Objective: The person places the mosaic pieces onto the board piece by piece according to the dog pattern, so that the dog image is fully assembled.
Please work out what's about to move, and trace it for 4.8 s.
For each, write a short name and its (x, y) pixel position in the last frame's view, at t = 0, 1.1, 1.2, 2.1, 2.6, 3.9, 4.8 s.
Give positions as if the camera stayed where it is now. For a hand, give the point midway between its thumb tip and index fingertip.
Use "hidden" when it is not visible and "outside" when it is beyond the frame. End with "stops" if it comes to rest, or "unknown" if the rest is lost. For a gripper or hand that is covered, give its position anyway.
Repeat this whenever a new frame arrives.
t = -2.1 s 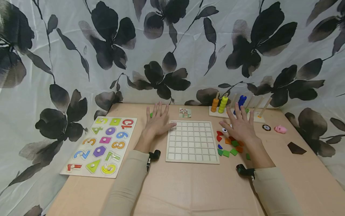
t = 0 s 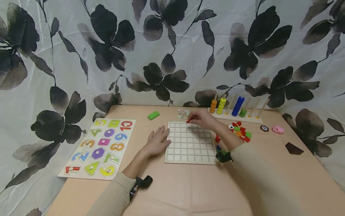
red quarter-circle mosaic piece: (188, 121) (177, 125) stops
orange square mosaic piece: (238, 133) (238, 133) (238, 133) (238, 133) (237, 134) (184, 124) (183, 125)
right hand: (189, 122) (176, 126) (176, 126) (229, 119) (237, 133) (183, 123) (185, 123)

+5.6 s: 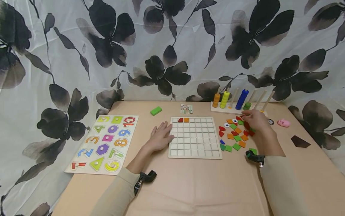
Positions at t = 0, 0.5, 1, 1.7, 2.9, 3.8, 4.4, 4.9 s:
red quarter-circle mosaic piece: (246, 124) (246, 124) (247, 126) (193, 117) stops
red quarter-circle mosaic piece: (247, 127) (247, 127) (247, 127) (247, 127) (247, 127) (247, 126) (227, 111) (178, 120)
right hand: (242, 115) (244, 120) (244, 119) (193, 116) (194, 118) (248, 120) (225, 111) (177, 119)

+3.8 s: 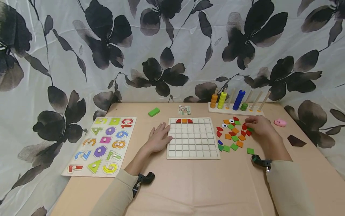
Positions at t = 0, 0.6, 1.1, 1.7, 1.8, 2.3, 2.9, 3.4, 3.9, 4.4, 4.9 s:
red quarter-circle mosaic piece: (244, 127) (224, 112) (176, 122) (172, 126) stops
white eye mosaic piece: (224, 126) (224, 126) (224, 126) (224, 126) (224, 126) (224, 126) (224, 125) (224, 125) (192, 115) (178, 125) (178, 126)
right hand: (245, 121) (223, 112) (175, 121) (171, 126) (171, 125) (199, 115) (224, 124) (223, 124) (192, 115) (177, 124) (176, 125)

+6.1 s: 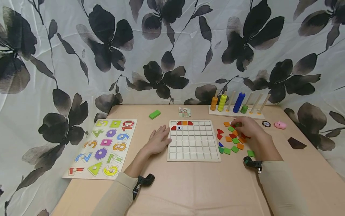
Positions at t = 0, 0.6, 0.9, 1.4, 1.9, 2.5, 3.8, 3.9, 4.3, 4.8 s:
red triangle mosaic piece: (235, 122) (224, 122) (219, 121) (187, 123) (185, 127) stops
white eye mosaic piece: (232, 123) (232, 123) (232, 123) (232, 123) (232, 123) (232, 123) (232, 124) (232, 124) (215, 118) (190, 127)
right hand: (233, 126) (233, 129) (219, 122) (187, 122) (184, 128) (184, 129) (231, 125) (230, 124) (214, 118) (190, 126)

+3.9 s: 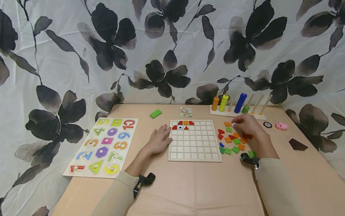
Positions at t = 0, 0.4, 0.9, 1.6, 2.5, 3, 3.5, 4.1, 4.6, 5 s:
white eye mosaic piece: (233, 124) (217, 118) (192, 126) stops
red quarter-circle mosaic piece: hidden hidden hidden hidden (238, 122) (237, 122) (237, 123) (204, 119) (197, 128) (197, 128)
right hand: (232, 124) (216, 117) (192, 125) (190, 127) (233, 115) (235, 123) (235, 123) (202, 120) (195, 127) (195, 128)

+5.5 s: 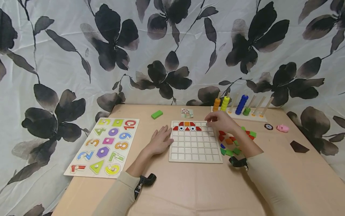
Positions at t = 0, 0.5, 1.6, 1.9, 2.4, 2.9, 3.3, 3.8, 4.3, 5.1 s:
green square mosaic piece: (243, 128) (243, 128) (236, 121) (197, 124) (177, 132) stops
red quarter-circle mosaic piece: (222, 133) (222, 133) (222, 133) (222, 133) (222, 133) (222, 133) (222, 133) (222, 133) (222, 130) (199, 122)
right hand: (206, 123) (242, 123) (232, 123) (196, 128) (176, 135) (173, 135) (179, 131) (220, 124) (222, 131) (198, 122)

